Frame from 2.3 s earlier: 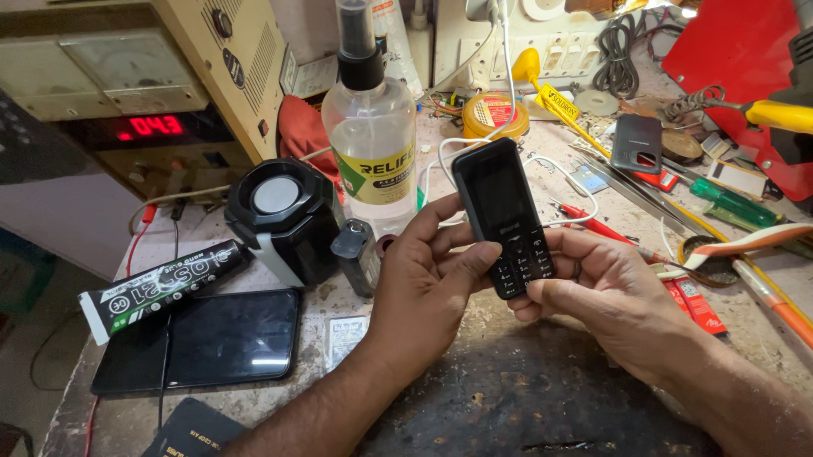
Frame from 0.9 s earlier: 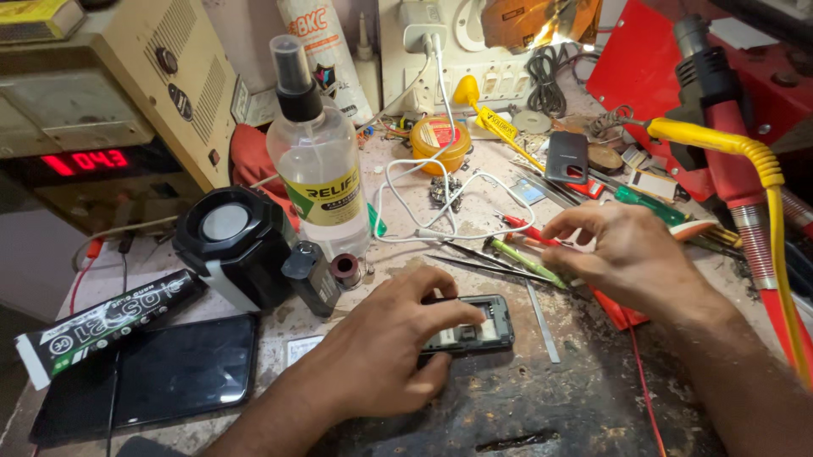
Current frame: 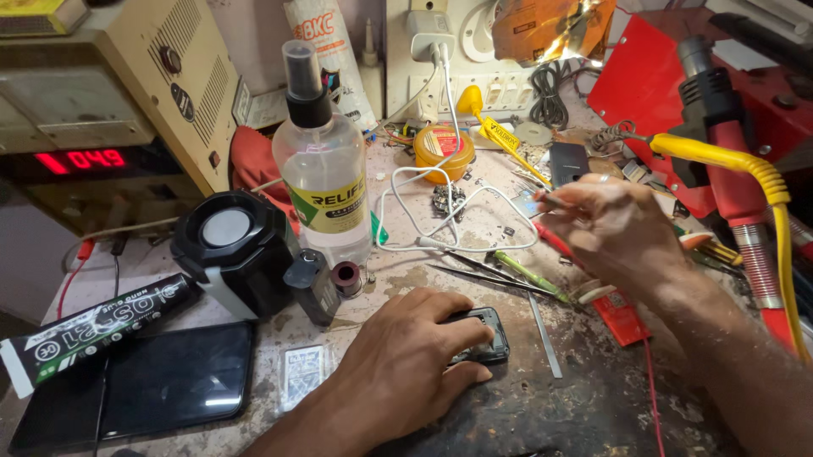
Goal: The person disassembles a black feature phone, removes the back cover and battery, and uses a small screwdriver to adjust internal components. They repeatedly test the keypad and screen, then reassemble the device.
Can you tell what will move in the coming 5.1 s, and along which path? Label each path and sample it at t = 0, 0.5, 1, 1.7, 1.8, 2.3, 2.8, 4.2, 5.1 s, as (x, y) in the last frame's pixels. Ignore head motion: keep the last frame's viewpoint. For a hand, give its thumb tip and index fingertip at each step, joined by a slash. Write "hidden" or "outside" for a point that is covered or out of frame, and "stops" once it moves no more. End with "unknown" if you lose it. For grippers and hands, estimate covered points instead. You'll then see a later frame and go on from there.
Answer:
black feature phone: (467, 339) (476, 336) (455, 336) (441, 350) (439, 352) (443, 373) (445, 377) (445, 374) (431, 372)
copper-coloured screwdriver: (559, 203) (528, 213) (576, 242) (534, 247) (561, 234) (532, 240) (529, 225) (584, 244) (545, 281)
green screwdriver: (531, 275) (531, 275) (531, 275) (531, 268) (550, 254) (523, 227) hidden (558, 217) (558, 217)
left hand: (485, 380)/(483, 340) (487, 384)/(487, 337) (489, 360)/(453, 283) (500, 355)/(454, 277) (485, 361)/(452, 290) (468, 319)/(457, 304) (466, 321)/(456, 304) (465, 313)/(466, 308) (451, 307)/(451, 303)
right hand: (551, 215)/(544, 209) (506, 231)/(510, 219) (555, 268)/(567, 260) (524, 275)/(524, 262) (547, 259)/(547, 250) (514, 256)/(527, 253) (512, 233)/(513, 225) (568, 295)/(569, 265) (521, 301)/(513, 283)

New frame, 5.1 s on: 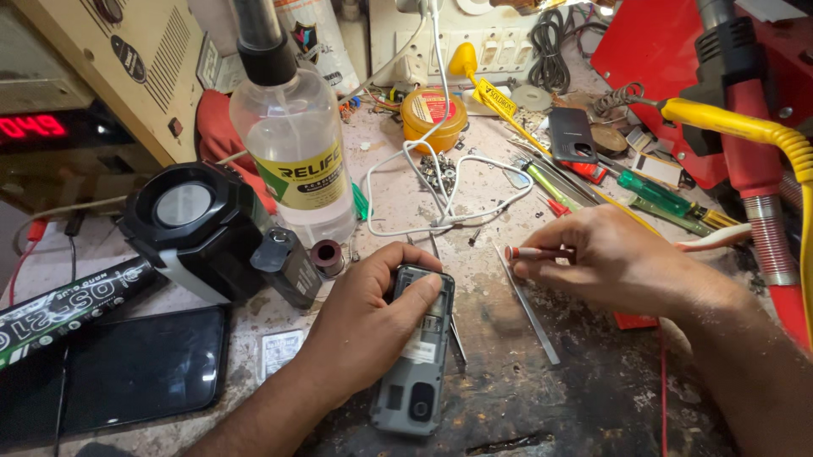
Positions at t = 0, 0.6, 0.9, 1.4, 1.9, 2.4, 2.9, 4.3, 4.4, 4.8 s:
black feature phone: (417, 352) (440, 356) (433, 352) (426, 359) (430, 364) (426, 364) (426, 365) (443, 356) (442, 360) (446, 354)
copper-coloured screwdriver: (540, 254) (603, 144) (614, 188) (597, 167) (568, 173) (528, 173) (562, 164) (509, 236) (502, 243) (491, 252)
left hand: (438, 283)/(439, 278) (446, 292)/(449, 282) (445, 287)/(455, 276) (444, 290)/(446, 286) (444, 295)/(441, 289) (446, 296)/(442, 288) (441, 298)/(438, 288) (459, 306)/(452, 291) (467, 317)/(464, 300) (455, 301)/(459, 285)
right hand: (515, 276)/(506, 256) (593, 172)/(587, 179) (601, 199)/(603, 212) (581, 178)/(588, 203) (554, 183)/(558, 203) (517, 179)/(524, 191) (536, 179)/(532, 190) (487, 260)/(477, 254) (485, 266)/(474, 257) (478, 276)/(466, 265)

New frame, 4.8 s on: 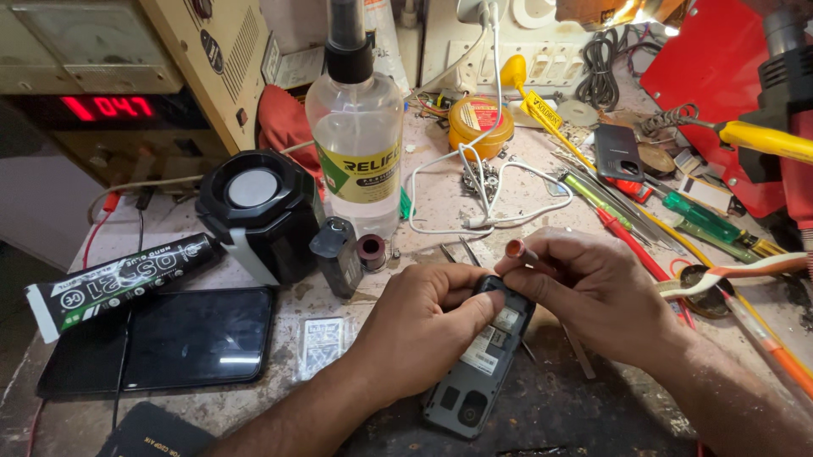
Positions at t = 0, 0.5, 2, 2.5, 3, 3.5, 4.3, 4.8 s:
copper-coloured screwdriver: (532, 260) (515, 278) (566, 248) (560, 253) (562, 251) (563, 256) (568, 261) (548, 265)
left hand: (498, 304)/(500, 289) (498, 312)/(496, 306) (493, 312)/(496, 293) (495, 312)/(494, 292) (494, 310)/(495, 288) (495, 313)/(493, 288) (497, 311)/(496, 282) (495, 309)/(497, 290)
right hand: (517, 283)/(505, 271) (513, 294)/(504, 285) (562, 261)/(642, 203) (551, 271)/(638, 210) (556, 269)/(643, 211) (561, 273)/(637, 218) (560, 282)/(634, 227) (548, 285)/(608, 246)

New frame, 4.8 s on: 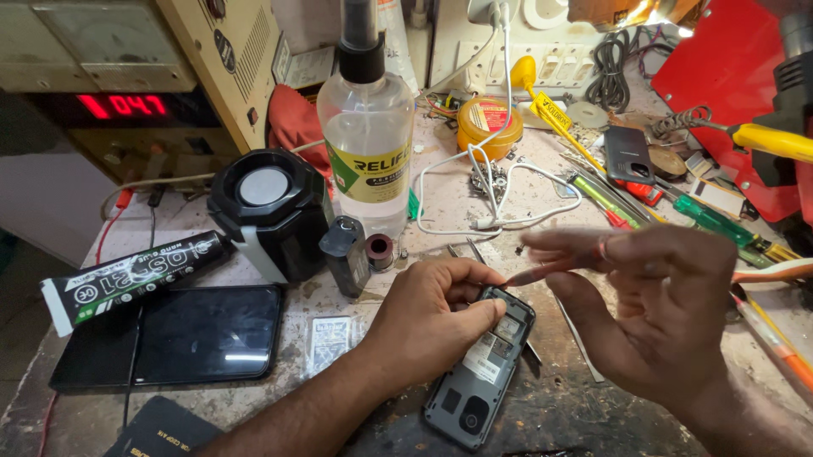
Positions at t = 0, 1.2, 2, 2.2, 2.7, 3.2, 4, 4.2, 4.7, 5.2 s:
black feature phone: (480, 366) (479, 377) (472, 362) (466, 365) (499, 344) (508, 352) stops
copper-coloured screwdriver: (559, 265) (557, 268) (638, 180) (659, 196) hidden hidden hidden hidden hidden hidden
green screwdriver: (601, 199) (601, 199) (601, 199) (601, 199) (601, 199) (601, 199) (648, 227) (693, 212) (687, 216) (695, 214)
red test probe with lead: hidden hidden (652, 253) (652, 253) (652, 253) (652, 253) (640, 237) (693, 247) (718, 268) (715, 260)
orange and white toothbrush: (769, 273) (769, 273) (769, 273) (769, 273) (769, 273) (769, 273) (769, 273) (769, 273) (745, 304) (756, 313)
left hand: (502, 309)/(504, 290) (503, 317)/(501, 297) (500, 311)/(500, 289) (496, 327)/(496, 303) (536, 364)/(513, 309) (517, 388)/(531, 314) (525, 387)/(533, 313) stops
right hand: (558, 286)/(620, 247) (525, 295)/(600, 245) (622, 222)/(659, 142) (644, 228)/(652, 205) (604, 219)/(614, 215) (637, 211)/(637, 195) (628, 252)/(637, 244) (668, 242)/(678, 239) (676, 236)/(687, 247) (670, 235)/(693, 212)

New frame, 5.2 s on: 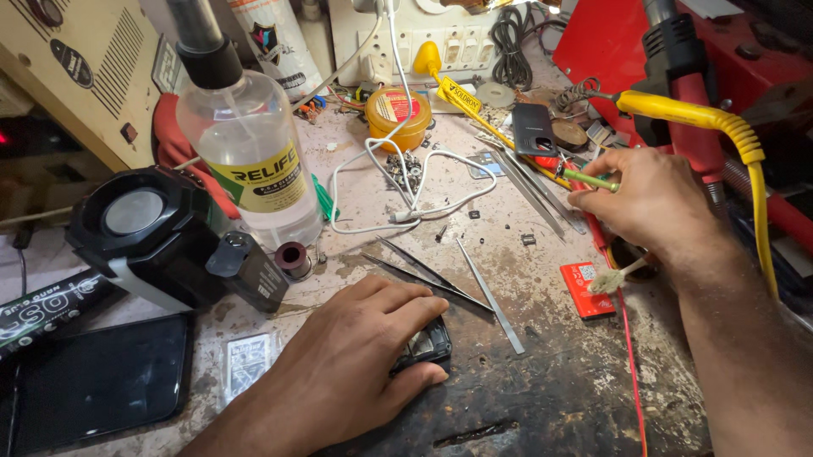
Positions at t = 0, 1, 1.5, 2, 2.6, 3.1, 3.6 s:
black feature phone: (423, 343) (413, 335) (412, 334) (399, 327) (398, 324) (402, 324) (416, 301)
green screwdriver: (591, 180) (576, 219) (665, 239) (559, 274) (572, 307) (585, 235) (556, 234)
black tweezers: (432, 277) (432, 277) (432, 277) (432, 277) (432, 277) (432, 277) (514, 273)
red test probe with lead: (592, 225) (556, 272) stops
orange and white toothbrush: (628, 269) hidden hidden (643, 248) stops
red phone battery: (587, 289) (587, 289) (600, 277) hidden hidden (612, 327) (612, 327)
left hand: (438, 380)/(439, 304) (435, 378)/(429, 295) (425, 383)/(421, 294) (413, 374)/(409, 283) (410, 376)/(396, 283) (425, 385)/(402, 273) (408, 344)/(407, 249)
right hand: (571, 204)/(589, 179) (536, 236)/(557, 222) (604, 275)/(607, 250) (522, 286)/(534, 261) (547, 311)/(558, 293) (591, 255)/(591, 222) (529, 290)/(540, 265)

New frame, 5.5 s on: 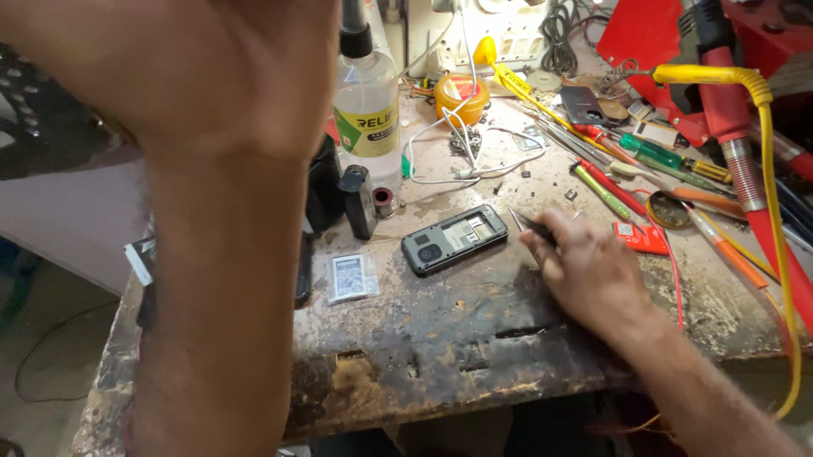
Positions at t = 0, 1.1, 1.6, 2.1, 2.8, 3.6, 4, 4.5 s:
black feature phone: (455, 239) (476, 220) (477, 226) (478, 227) (478, 230) stops
green screwdriver: (602, 193) (602, 193) (602, 193) (602, 193) (602, 193) (602, 193) (590, 176) (573, 136)
black tweezers: (533, 227) (553, 167) stops
left hand: outside (514, 213)/(500, 187) (504, 197)/(505, 183) (504, 197)/(509, 181) (504, 199)/(506, 182) (504, 200)/(510, 182) stops
right hand: (522, 241)/(538, 234) (533, 233)/(532, 226) (537, 234)/(533, 226) (527, 172)/(518, 172) (519, 185)/(513, 172) (613, 175)/(618, 165) (594, 177)/(590, 150) (562, 149)/(626, 112)

